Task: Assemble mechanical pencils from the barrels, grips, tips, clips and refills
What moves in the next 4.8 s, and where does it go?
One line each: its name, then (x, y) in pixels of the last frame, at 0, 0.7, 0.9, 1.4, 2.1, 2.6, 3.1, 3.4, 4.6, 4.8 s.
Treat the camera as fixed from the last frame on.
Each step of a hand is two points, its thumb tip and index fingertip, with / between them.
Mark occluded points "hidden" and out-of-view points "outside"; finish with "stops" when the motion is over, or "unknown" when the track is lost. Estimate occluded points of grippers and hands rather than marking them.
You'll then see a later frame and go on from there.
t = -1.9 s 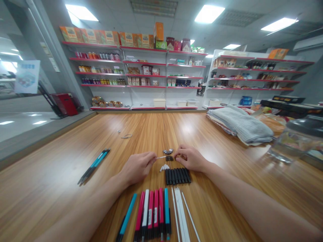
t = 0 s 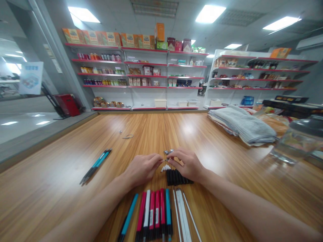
black pen grip: (191, 181) (191, 181) (191, 181) (191, 181) (191, 181) (191, 181) (191, 181) (191, 181) (193, 177) (196, 173)
left hand: (161, 163)/(161, 163) (157, 158)/(157, 159) (157, 157)/(156, 159) (156, 158)/(156, 159) (157, 159)/(156, 161) (159, 161)/(158, 162) (158, 160)/(157, 161) stops
right hand: (172, 159)/(169, 156) (178, 151)/(173, 149) (180, 151)/(176, 149) (182, 152)/(177, 151) (178, 152)/(176, 153) (173, 158)/(169, 157) (176, 156)/(170, 153) (180, 155)/(176, 155) (190, 174)/(199, 174) (190, 167)/(195, 168)

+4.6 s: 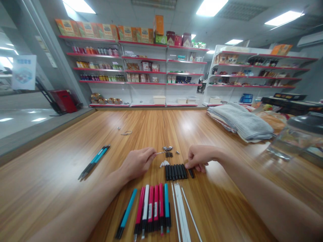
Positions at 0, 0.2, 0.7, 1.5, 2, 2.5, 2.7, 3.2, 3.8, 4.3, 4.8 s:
black pen grip: (191, 172) (194, 167) (175, 147) (163, 156) (164, 156) (164, 154) (162, 155) (162, 158) (164, 157) (164, 158) (162, 153)
silver cone pen tip: (178, 153) (178, 153) (178, 153) (178, 153) (178, 153) (178, 153) (177, 148) (168, 157) (168, 157) (167, 158) (167, 152)
left hand: (155, 156)/(155, 157) (155, 156)/(155, 157) (156, 156)/(155, 157) (161, 160)/(163, 156) (162, 161)/(162, 157) (161, 157)/(160, 156) (161, 158)/(159, 155) (165, 164)/(162, 152) (157, 160)/(155, 164) (158, 160)/(156, 164) (157, 155)/(155, 161)
right hand: (188, 169)/(197, 170) (189, 162)/(193, 164) (177, 147)/(177, 147) (169, 156)/(169, 158) (170, 160)/(170, 158) (177, 148)/(177, 148) (178, 148)/(178, 148) (168, 160)/(169, 158) (168, 159)/(172, 161) (168, 158)/(172, 160) (175, 149)/(174, 150)

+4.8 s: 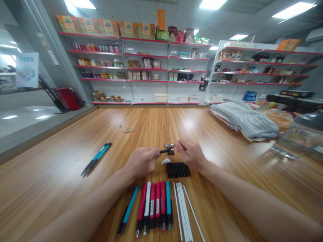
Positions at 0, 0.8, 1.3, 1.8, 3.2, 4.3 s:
pen barrel with white refill: (158, 152) (150, 143) (159, 150) (160, 149) (161, 146) (134, 146)
black pen grip: (164, 151) (155, 140) (164, 149) (165, 149) (168, 147) (140, 160)
silver cone pen tip: (169, 150) (159, 137) (170, 148) (170, 148) hidden (143, 169)
left hand: (158, 153)/(157, 159) (153, 146)/(157, 144) (158, 153)/(164, 148) (160, 153)/(165, 148) (164, 147)/(160, 141) (133, 122)/(128, 131)
right hand: (177, 147)/(176, 148) (181, 147)/(181, 149) (173, 151)/(174, 150) (175, 151)/(170, 148) (177, 145)/(181, 158) (184, 138)/(181, 150)

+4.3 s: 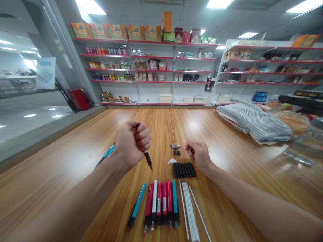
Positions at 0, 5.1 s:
pen barrel with white refill: (143, 145) (106, 154)
right hand: (190, 138)/(187, 150) (198, 138)/(199, 142)

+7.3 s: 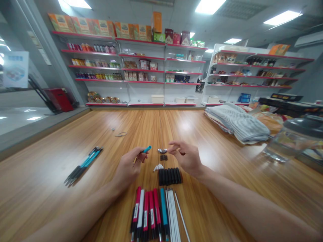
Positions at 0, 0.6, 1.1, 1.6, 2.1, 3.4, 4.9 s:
teal pen barrel with black clip: (143, 153) (142, 152) (142, 172) (144, 174) (145, 174) (147, 180) hidden
white pen refill: (183, 217) (183, 217) (183, 217) (183, 217) (183, 217) (199, 218) (168, 162)
left hand: (145, 154)/(148, 154) (145, 151)/(146, 156) (150, 178)/(146, 180) (153, 178)/(149, 183) (153, 177)/(149, 181) (155, 183)/(147, 190) (157, 168)/(161, 168)
right hand: (172, 148)/(170, 144) (173, 147)/(172, 146) (172, 153)/(178, 164) (175, 222)/(177, 223) outside (198, 210)/(203, 212) (164, 164)/(162, 172)

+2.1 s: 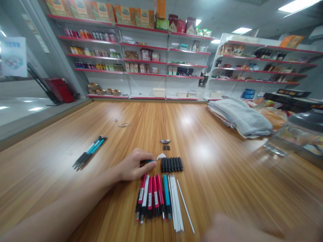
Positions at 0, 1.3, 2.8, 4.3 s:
white pen refill: (186, 205) (199, 200) (170, 151) (175, 139)
left hand: (155, 165)/(152, 169) (157, 171)/(149, 176) (160, 158)/(163, 158) unknown
right hand: (187, 240)/outside (198, 195)/(202, 197) (167, 153)/(165, 161) (173, 141)/(171, 141)

